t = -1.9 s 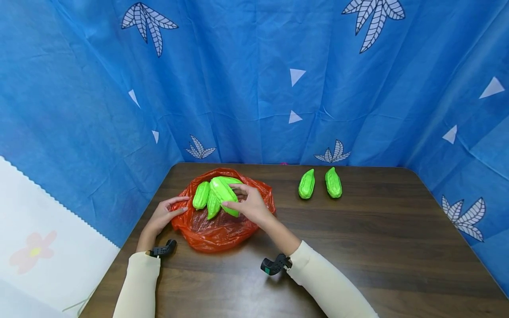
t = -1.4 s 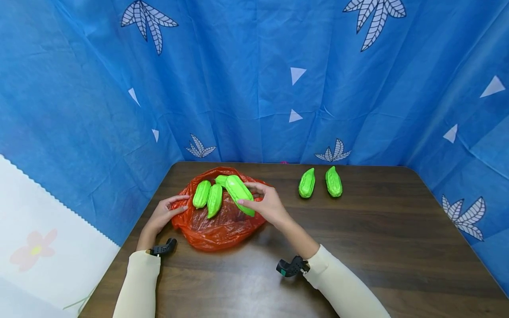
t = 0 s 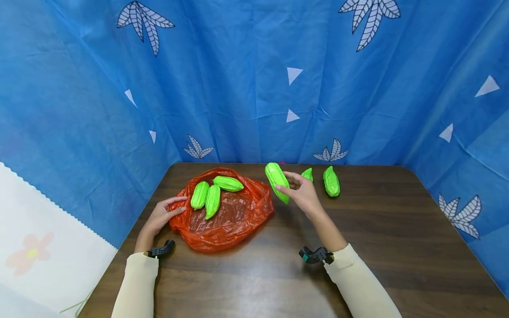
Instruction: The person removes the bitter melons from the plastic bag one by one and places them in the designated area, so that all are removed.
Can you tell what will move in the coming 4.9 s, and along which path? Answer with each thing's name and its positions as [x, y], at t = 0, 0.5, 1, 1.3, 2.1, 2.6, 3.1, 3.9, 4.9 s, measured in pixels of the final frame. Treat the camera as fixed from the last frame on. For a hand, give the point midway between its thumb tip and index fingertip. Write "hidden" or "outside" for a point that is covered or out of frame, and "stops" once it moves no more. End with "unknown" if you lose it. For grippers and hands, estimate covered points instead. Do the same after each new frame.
green bitter melon: [278, 181] [288, 178] [296, 176] [303, 173] [321, 171] [330, 171] [340, 171] [351, 179] [353, 185]
right hand: [279, 180] [291, 175] [298, 173] [306, 170] [324, 167] [336, 166] [346, 167] [357, 176] [359, 182]

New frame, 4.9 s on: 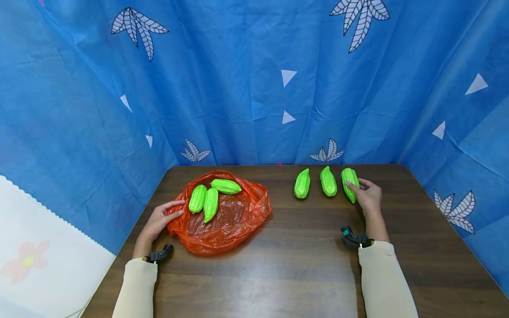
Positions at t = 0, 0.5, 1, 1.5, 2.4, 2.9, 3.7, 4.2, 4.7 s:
right hand: [356, 181] [355, 181] [354, 182] [354, 181] [352, 165] [339, 161] [309, 166] [288, 182] [263, 197]

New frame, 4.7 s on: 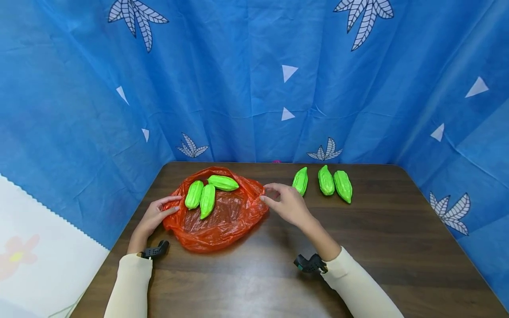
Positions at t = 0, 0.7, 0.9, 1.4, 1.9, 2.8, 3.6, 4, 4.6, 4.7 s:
right hand: [262, 194] [237, 198] [230, 199] [215, 199] [209, 199] [206, 198] [206, 195] [209, 195] stops

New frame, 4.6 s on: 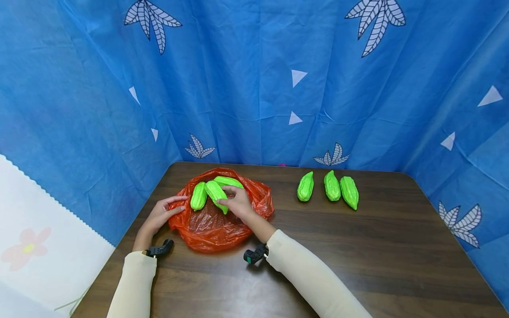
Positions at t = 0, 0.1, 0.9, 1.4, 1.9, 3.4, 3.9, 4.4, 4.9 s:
green bitter melon: [217, 196] [217, 196] [224, 198] [233, 199] [248, 201] [290, 212] [300, 212] [305, 212] [309, 212]
right hand: [216, 195] [216, 196] [223, 198] [235, 198] [250, 201] [292, 212] [302, 211] [308, 211] [312, 210]

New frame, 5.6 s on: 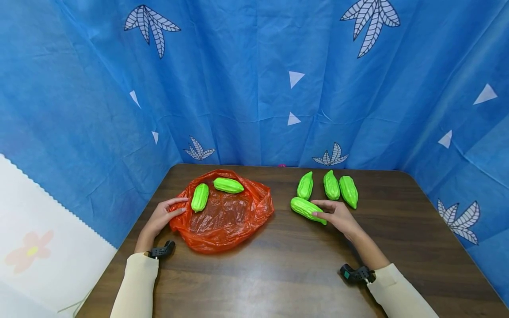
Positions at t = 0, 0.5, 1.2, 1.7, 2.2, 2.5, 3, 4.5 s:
right hand: [313, 209] [315, 209] [313, 204] [289, 200] [265, 198] [253, 194] [237, 189] [231, 184]

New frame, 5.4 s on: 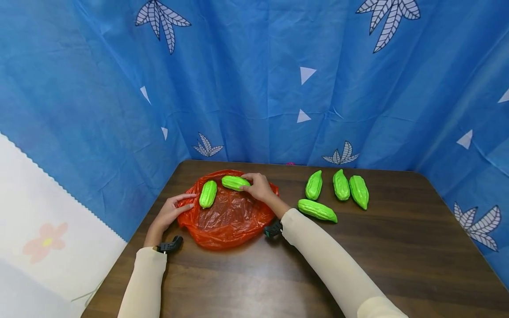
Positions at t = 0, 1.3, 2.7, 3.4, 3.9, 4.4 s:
green bitter melon: [236, 184] [237, 187] [247, 194] [266, 197] [287, 199] [307, 202]
right hand: [239, 182] [241, 187] [253, 195] [274, 198] [295, 201] [315, 204]

